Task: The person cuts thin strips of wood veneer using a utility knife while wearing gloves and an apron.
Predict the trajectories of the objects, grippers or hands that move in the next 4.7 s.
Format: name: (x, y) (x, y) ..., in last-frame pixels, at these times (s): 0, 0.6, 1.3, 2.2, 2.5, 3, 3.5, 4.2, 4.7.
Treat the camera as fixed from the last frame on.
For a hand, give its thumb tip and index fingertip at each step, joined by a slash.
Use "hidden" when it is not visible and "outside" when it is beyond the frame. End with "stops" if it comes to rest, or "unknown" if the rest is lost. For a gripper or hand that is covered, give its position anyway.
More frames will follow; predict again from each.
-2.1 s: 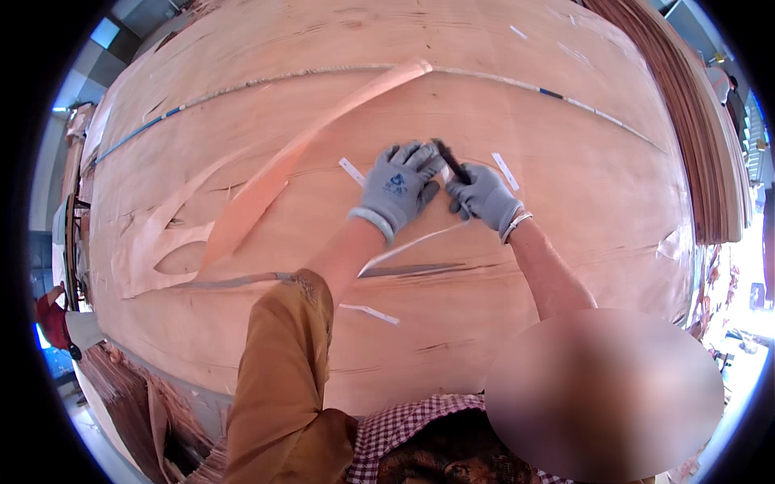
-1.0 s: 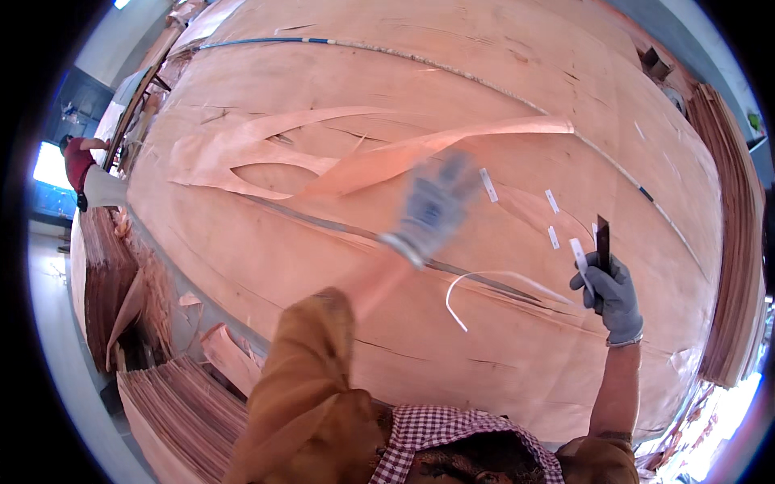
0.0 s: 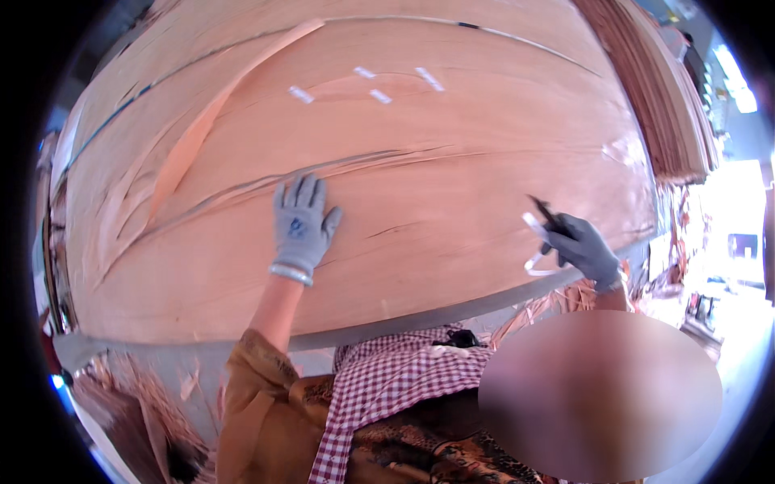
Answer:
dark utility knife: (547, 215) (503, 148) (520, 194) (485, 143) (486, 161) (486, 250) (463, 300) (283, 253) (295, 286)
long white tape strip: (533, 260) (514, 237) (526, 251) (502, 230) (506, 230) (477, 276) (484, 271) (341, 324) (317, 320)
left hand: (341, 210)/(328, 181) (441, 187)/(439, 158) (450, 184)/(452, 158) (476, 178)/(480, 153) (471, 177)/(477, 157) (397, 204)/(390, 176) (281, 303)/(256, 276) (249, 302)/(238, 280) (292, 296)/(286, 269)
right hand: (551, 233)/(547, 233) (501, 168)/(497, 167) (542, 208)/(539, 205) (485, 160)/(486, 158) (488, 179)/(491, 184) (493, 277)/(483, 274) (468, 316)/(462, 312) (284, 275)/(288, 268) (297, 308)/(305, 305)

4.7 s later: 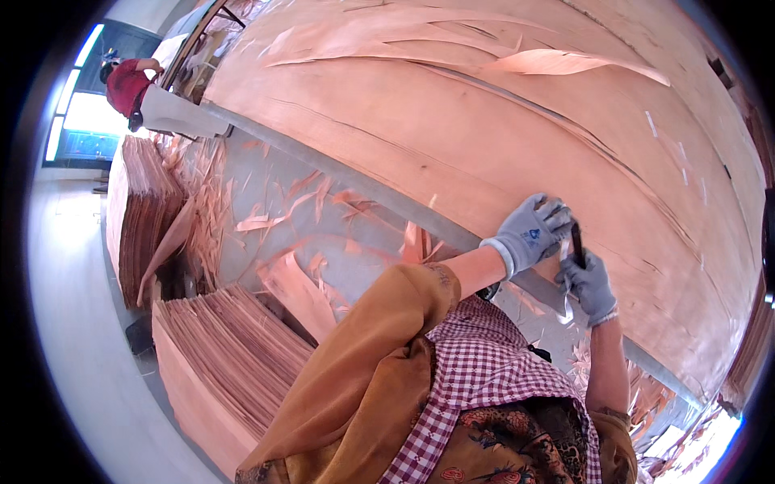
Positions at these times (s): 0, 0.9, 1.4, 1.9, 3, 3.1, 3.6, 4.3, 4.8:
dark utility knife: (578, 246) (409, 130) (402, 163) (346, 104) (493, 115) (497, 128) (442, 130) (503, 93) (478, 90)
long white tape strip: (566, 284) (440, 209) (412, 183) (383, 158) (498, 140) (498, 153) (442, 156) (463, 177) (463, 177)
large torn veneer strip: (448, 42) (448, 42) (448, 42) (448, 42) (412, 44) (408, 41) outside (432, 31) (409, 46)
left hand: (557, 248)/(572, 226) (381, 185)/(384, 154) (386, 173)/(398, 150) (314, 156)/(314, 138) (346, 68)/(349, 53) (352, 59)/(355, 49) outside (362, 43)/(368, 34) (294, 53)/(283, 54)
right hand: (564, 263)/(566, 265) (403, 145)/(405, 143) (394, 177)/(410, 185) (342, 113)/(349, 118) (479, 121)/(486, 127) (491, 133)/(499, 138) (435, 135)/(451, 143) (487, 95)/(493, 102) (484, 98)/(486, 84)

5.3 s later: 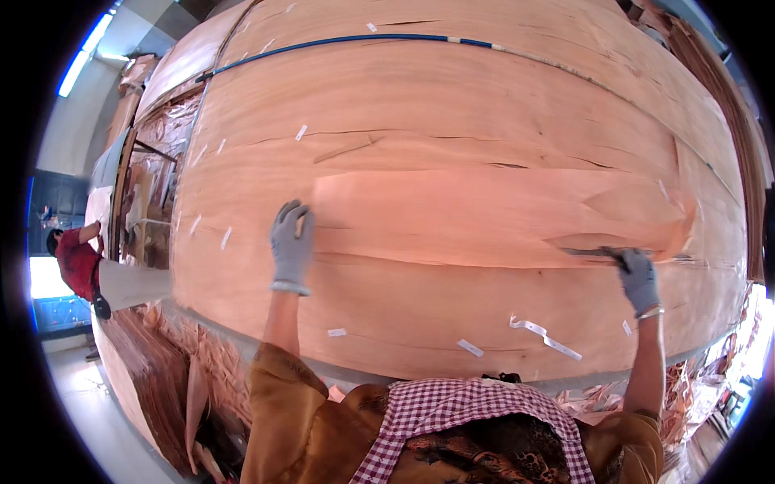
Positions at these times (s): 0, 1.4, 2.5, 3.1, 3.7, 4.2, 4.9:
dark utility knife: (614, 255) (491, 295) (406, 113) (393, 123) (556, 286) (589, 294) (667, 203)
long white tape strip: (541, 334) (476, 301) (429, 166) (421, 180) (539, 300) (583, 302) (604, 311)
large torn veneer strip: (490, 218) (545, 219) (545, 219) (545, 219) (545, 219) (549, 212) (579, 167)
left hand: (311, 215)/(307, 207) (457, 294)/(462, 294) (373, 120)/(367, 118) (382, 160)/(385, 132) (388, 155)/(393, 133) (367, 216)/(342, 208) (420, 83)/(414, 67)
right hand: (626, 267)/(624, 259) (481, 310)/(476, 293) (400, 134)/(403, 136) (398, 147)/(403, 147) (549, 305)/(541, 290) (596, 308)/(602, 302) (666, 220)/(668, 210)

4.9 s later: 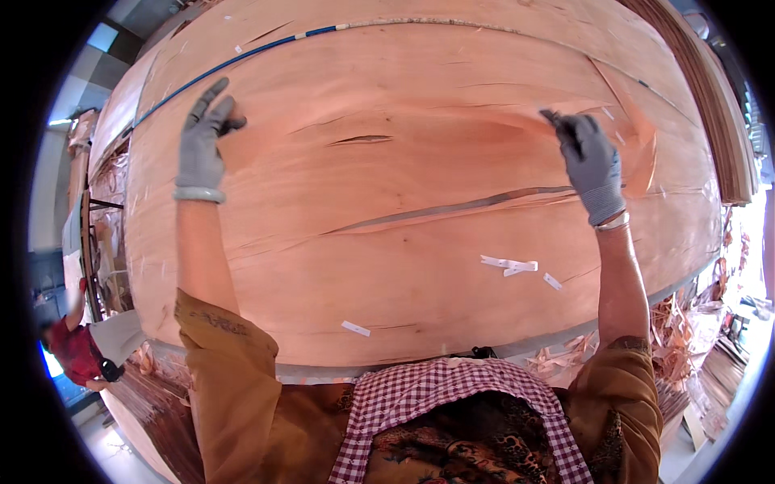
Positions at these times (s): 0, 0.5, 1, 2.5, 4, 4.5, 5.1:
dark utility knife: (555, 121) (488, 170) (513, 150) (332, 147) (489, 70) (350, 117) (471, 97)
large torn veneer strip: (412, 115) (446, 131) (413, 115) (442, 123) (454, 143) stops
left hand: (224, 106)/(225, 90) (269, 159)/(270, 149) (250, 104)/(261, 101) (303, 160)/(288, 145) (403, 141)/(402, 118) stops
right hand: (559, 142)/(559, 129) (504, 176)/(501, 168) (511, 154)/(516, 152) (351, 154)/(362, 150) (503, 85)/(508, 87) (376, 109)/(381, 107) (492, 105)/(496, 103)

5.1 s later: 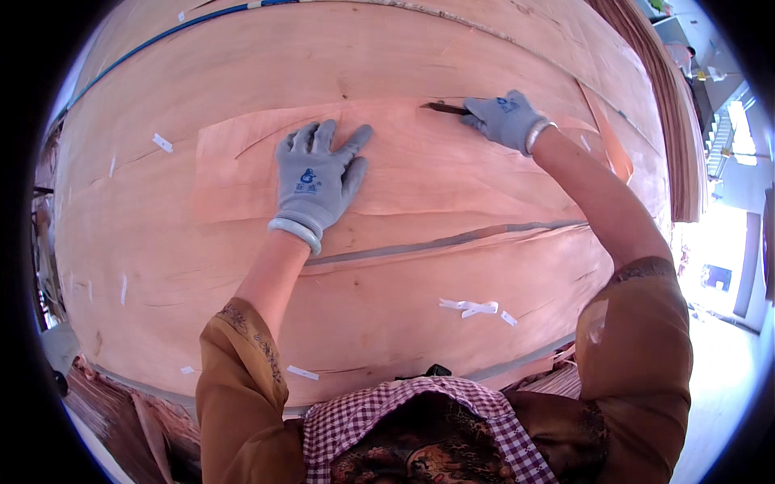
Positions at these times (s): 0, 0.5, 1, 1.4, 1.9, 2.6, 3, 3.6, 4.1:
dark utility knife: (447, 109) (529, 173) (503, 112) (561, 146) (655, 307) (473, 256) (479, 292) (465, 163) (345, 90)
long white tape strip: (470, 307) (470, 307) (470, 307) (470, 307) (470, 307) (470, 307) (463, 305) (434, 189) (323, 121)
large torn veneer strip: (412, 163) (412, 163) (412, 163) (412, 163) (412, 163) (421, 246) (442, 260) stops
narrow veneer offcut: hidden (433, 105) (417, 102) (393, 133) (611, 317) hidden hidden hidden hidden
left hand: (357, 162)/(364, 132) (353, 161)/(359, 131) (353, 163)/(359, 132) (352, 166)/(356, 138) (360, 158)/(366, 129) (358, 156)/(359, 128) (363, 152)/(366, 123) (361, 160)/(358, 125) (344, 157)/(338, 130)
right hand: (470, 122)/(473, 119) (538, 188)/(546, 189) (506, 130)/(507, 108) (568, 157)/(574, 156) (649, 325)/(655, 309) (493, 250)/(496, 241) (481, 304)/(485, 292) (437, 194)/(432, 188) (339, 120)/(338, 120)

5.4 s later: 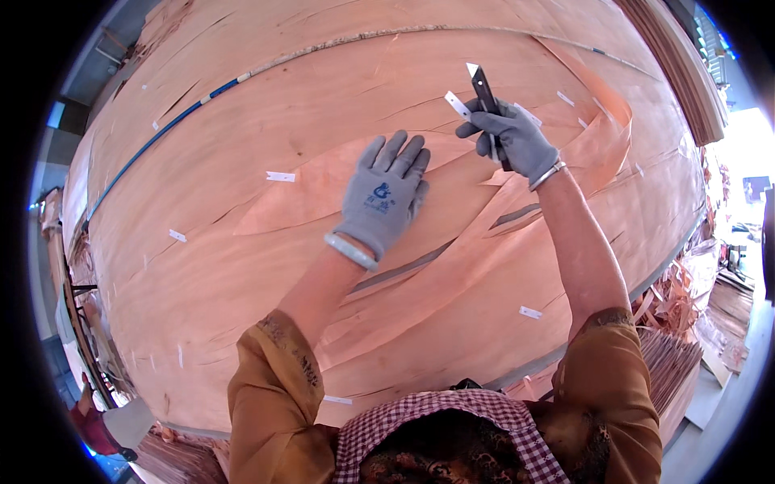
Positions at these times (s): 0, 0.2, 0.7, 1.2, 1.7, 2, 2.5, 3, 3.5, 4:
dark utility knife: (484, 97) (460, 111) (473, 116) (474, 139) (438, 73) (425, 81) (512, 215) (504, 243) (593, 356) (505, 375)
long white tape strip: (460, 108) (440, 127) (463, 139) (466, 147) (429, 95) hidden hidden hidden hidden hidden
large torn veneer strip: (460, 269) (460, 269) (460, 269) (460, 269) (460, 269) (460, 269) (452, 263) (438, 277) (523, 326) (454, 382)
left hand: (418, 183)/(424, 155) (427, 177)/(428, 150) (437, 159)/(444, 133) (464, 170)/(468, 146) (404, 134)/(396, 106) (429, 127)/(426, 100) (389, 246)/(387, 213) (366, 337)/(357, 329) (347, 447)/(345, 440) (329, 458)/(326, 447)
right hand: (473, 112)/(465, 113) (455, 128)/(451, 129) (475, 141)/(477, 145) (481, 155)/(487, 162) (437, 95)/(436, 96) (436, 104)/(440, 105) (516, 221)/(507, 192) (511, 256)/(499, 226) (581, 365)/(585, 360) (513, 392)/(519, 384)

